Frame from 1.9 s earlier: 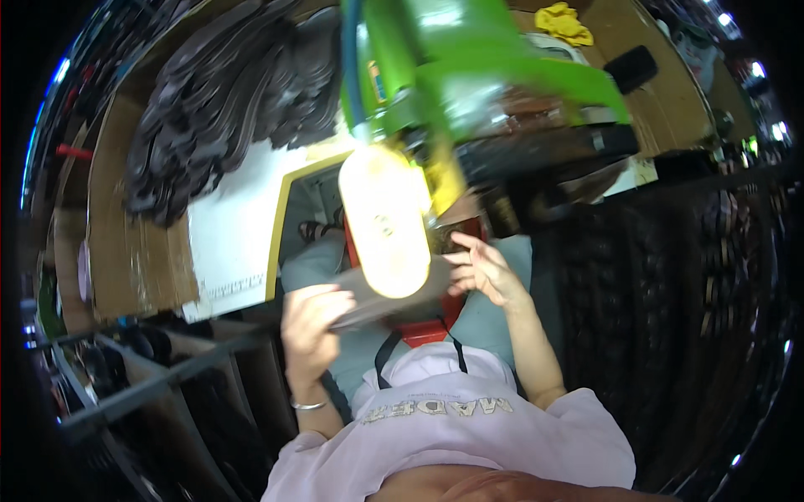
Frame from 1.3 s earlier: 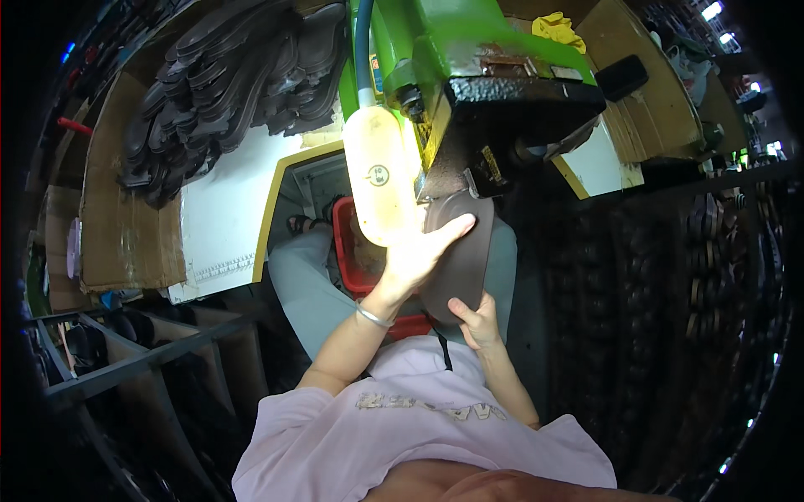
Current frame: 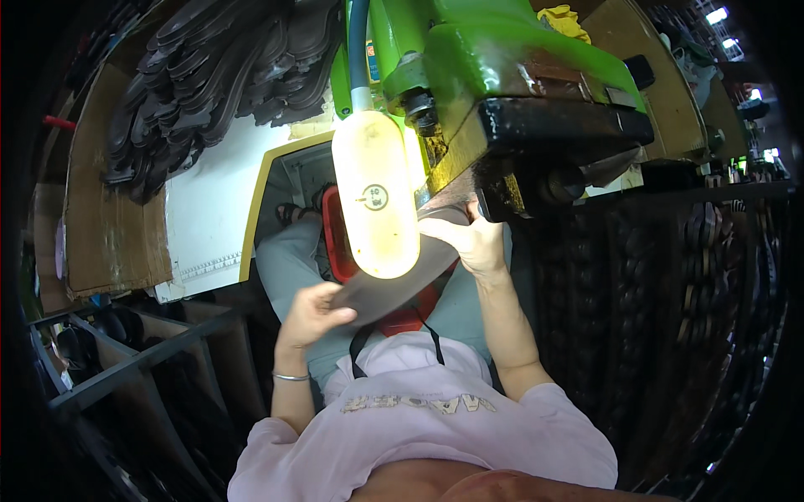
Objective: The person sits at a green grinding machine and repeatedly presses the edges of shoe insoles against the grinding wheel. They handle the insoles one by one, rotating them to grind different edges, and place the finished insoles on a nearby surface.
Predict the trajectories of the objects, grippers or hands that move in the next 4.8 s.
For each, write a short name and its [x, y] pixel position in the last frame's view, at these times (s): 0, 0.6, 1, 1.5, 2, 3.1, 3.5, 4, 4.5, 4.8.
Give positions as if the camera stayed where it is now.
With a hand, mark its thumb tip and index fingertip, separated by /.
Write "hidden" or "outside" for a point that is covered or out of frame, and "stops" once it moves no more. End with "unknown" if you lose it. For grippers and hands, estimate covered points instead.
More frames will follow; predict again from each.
dark brown shoe insole: [400, 270] [465, 270] [466, 242] [387, 266] [472, 277] [565, 107] [565, 107] hidden hidden hidden
dark brown shoe insole: hidden hidden hidden hidden hidden [203, 7] [234, 191] [472, 265] [447, 269] [477, 239]
left hand: [355, 310]/[358, 292] [428, 239]/[423, 223] [394, 254]/[384, 224] [339, 295]/[329, 287] [430, 296]/[430, 269] [217, 37]/[207, 21] [225, 245]/[215, 234] [453, 264]/[450, 240] [432, 249]/[428, 236] [419, 238]/[413, 219]
right hand: [423, 221]/[434, 194] [488, 324]/[488, 308] [542, 213]/[537, 196] [435, 228]/[436, 189] [527, 219]/[536, 202] [527, 179]/[546, 173] [451, 225]/[418, 222] [452, 307]/[454, 283] [451, 310]/[460, 283] [532, 238]/[544, 219]

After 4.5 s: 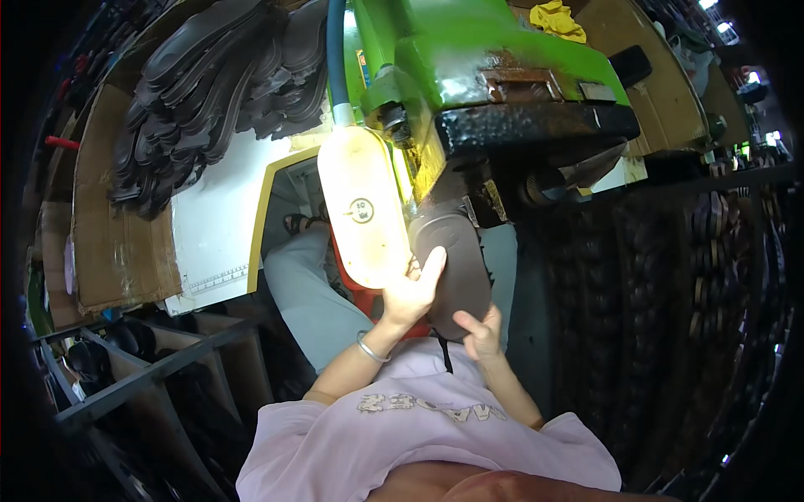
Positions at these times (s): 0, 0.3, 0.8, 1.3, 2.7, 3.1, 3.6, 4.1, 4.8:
dark brown shoe insole: [452, 272] [481, 242] [398, 267] [444, 267] [411, 245] [498, 239] [481, 238] [375, 270] [437, 252]
left hand: [436, 253]/[432, 240] [422, 243]/[415, 224] [348, 302]/[350, 287] [423, 240]/[422, 232] [353, 263]/[344, 246] [452, 220]/[448, 218] [404, 241]/[404, 225] [308, 281]/[302, 270] [373, 284]/[363, 274]
right hand: [458, 313]/[467, 286] [536, 239]/[549, 218] [427, 233]/[447, 194] [429, 316]/[434, 290] [502, 223]/[498, 204] [556, 257]/[553, 244] [558, 184]/[552, 168] [439, 230]/[443, 199] [508, 220]/[534, 185]

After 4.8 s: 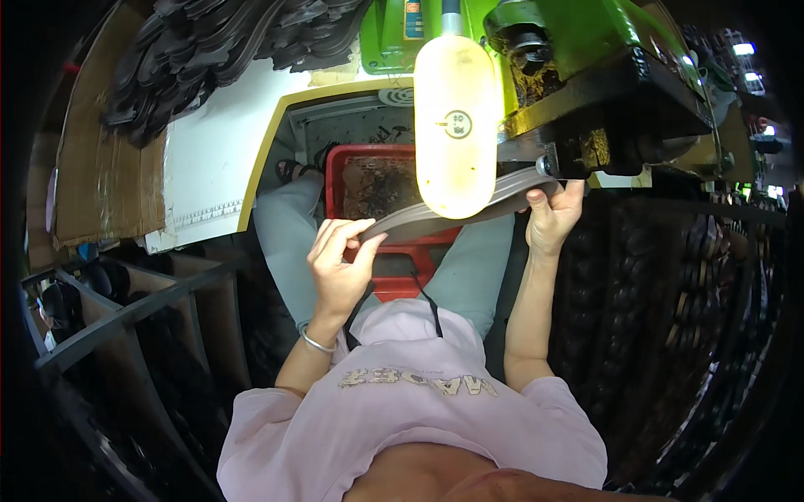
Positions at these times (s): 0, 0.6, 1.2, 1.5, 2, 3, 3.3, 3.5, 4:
dark brown shoe insole: [455, 211] [514, 208] [539, 217] [557, 228] [635, 146] [530, 228] [510, 246] [501, 240] [511, 238]
left hand: [380, 236]/[371, 223] [428, 186]/[435, 172] [457, 184]/[467, 179] [484, 168]/[501, 176] [415, 190]/[419, 182] [491, 240]/[485, 201] [472, 241]/[476, 226] [463, 242]/[468, 222] [454, 228]/[460, 205]
right hand: [532, 191]/[559, 164] [580, 181]/[573, 165] [572, 220]/[566, 216] [569, 246]/[568, 236] [606, 157]/[618, 165] [475, 265]/[485, 249] [457, 263]/[462, 246] [446, 260]/[449, 243] [465, 259]/[482, 222]

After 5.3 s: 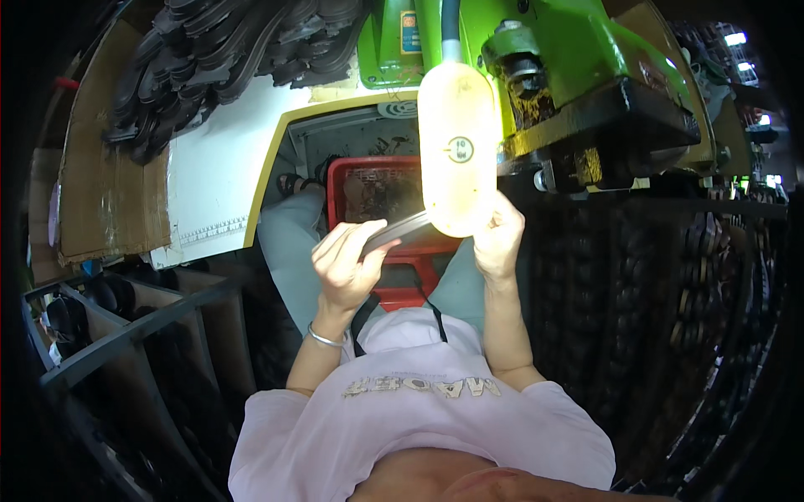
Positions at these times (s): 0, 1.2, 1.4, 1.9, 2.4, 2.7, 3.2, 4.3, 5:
dark brown shoe insole: [421, 223] [610, 136] [606, 140] [623, 146] stops
dark brown shoe insole: hidden outside outside [220, 115] [473, 247] [457, 236] [505, 218] [456, 243] [496, 222]
left hand: [393, 239]/[380, 223] [284, 124]/[282, 116] outside [200, 196]/[158, 168] [483, 247]/[481, 234] [463, 214]/[461, 200] [452, 211]/[449, 195] [461, 202]/[457, 195] [428, 229]/[419, 199]
right hand: [464, 204]/[466, 190] [592, 152]/[591, 161] [598, 160]/[609, 166] [503, 215]/[492, 198] [458, 301]/[461, 276] [444, 295]/[446, 270] [575, 196]/[580, 179] [468, 224]/[488, 194] [572, 204]/[566, 189]

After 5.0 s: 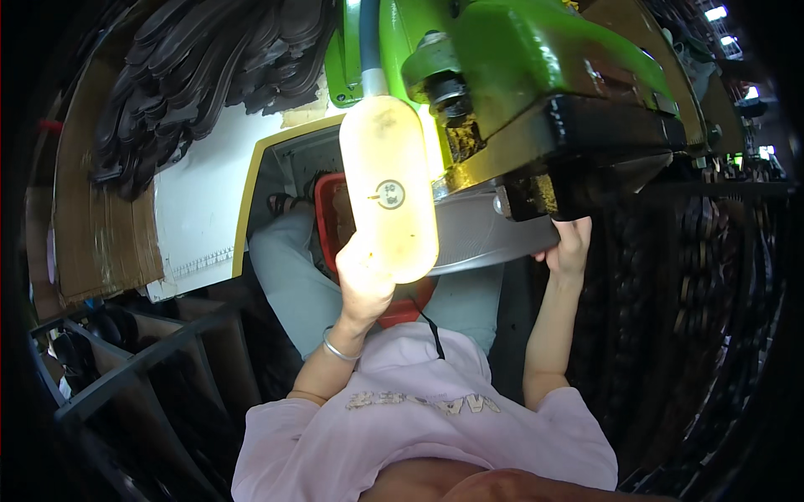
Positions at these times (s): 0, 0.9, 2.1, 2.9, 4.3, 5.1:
dark brown shoe insole: [477, 233] [431, 269] hidden hidden hidden hidden
dark brown shoe insole: hidden hidden outside [410, 288] [407, 266] [493, 236]
left hand: [406, 249]/[396, 219] [437, 313]/[433, 305] [190, 32]/[159, 28] [394, 294]/[373, 226] [376, 296]/[375, 267] [431, 231]/[427, 210]
right hand: [556, 208]/[549, 193] [429, 216]/[445, 202] [509, 182]/[525, 171] [436, 311]/[428, 278] [436, 219]/[448, 177] [570, 224]/[571, 209]

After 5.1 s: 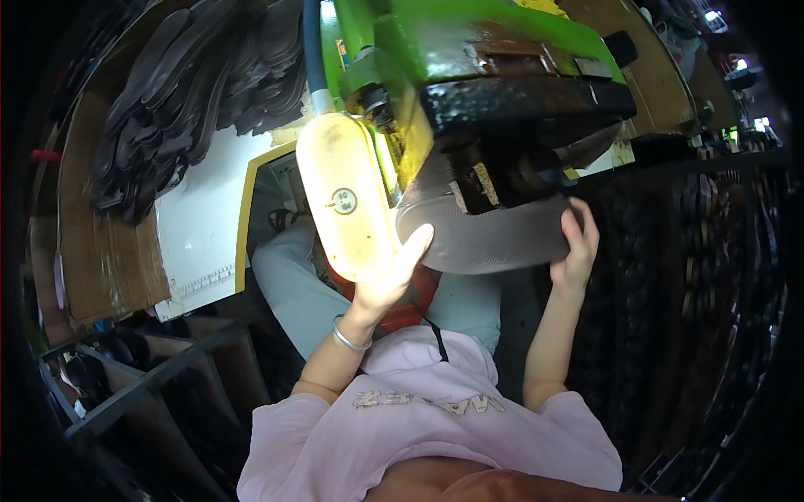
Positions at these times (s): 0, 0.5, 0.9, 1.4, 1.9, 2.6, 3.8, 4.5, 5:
dark brown shoe insole: [484, 235] [376, 245] [420, 240] [440, 234] [420, 236] [382, 252] [593, 124] hidden hidden
dark brown shoe insole: hidden hidden hidden hidden hidden hidden hidden [197, 245] [187, 178]
left hand: [420, 234]/[415, 214] [296, 243]/[292, 222] [362, 270]/[355, 258] [358, 239]/[355, 226] [356, 252]/[349, 237] [311, 252]/[307, 243] [357, 365]/[337, 377] [192, 164]/[177, 170] [187, 244]/[165, 242]
right hand: [562, 216]/[562, 201] [458, 205]/[454, 179] [510, 184]/[513, 164] [517, 168]/[516, 158] [519, 179]/[524, 156] [476, 194]/[481, 172] [580, 139]/[601, 140] [558, 182]/[565, 174] [462, 219]/[449, 210]

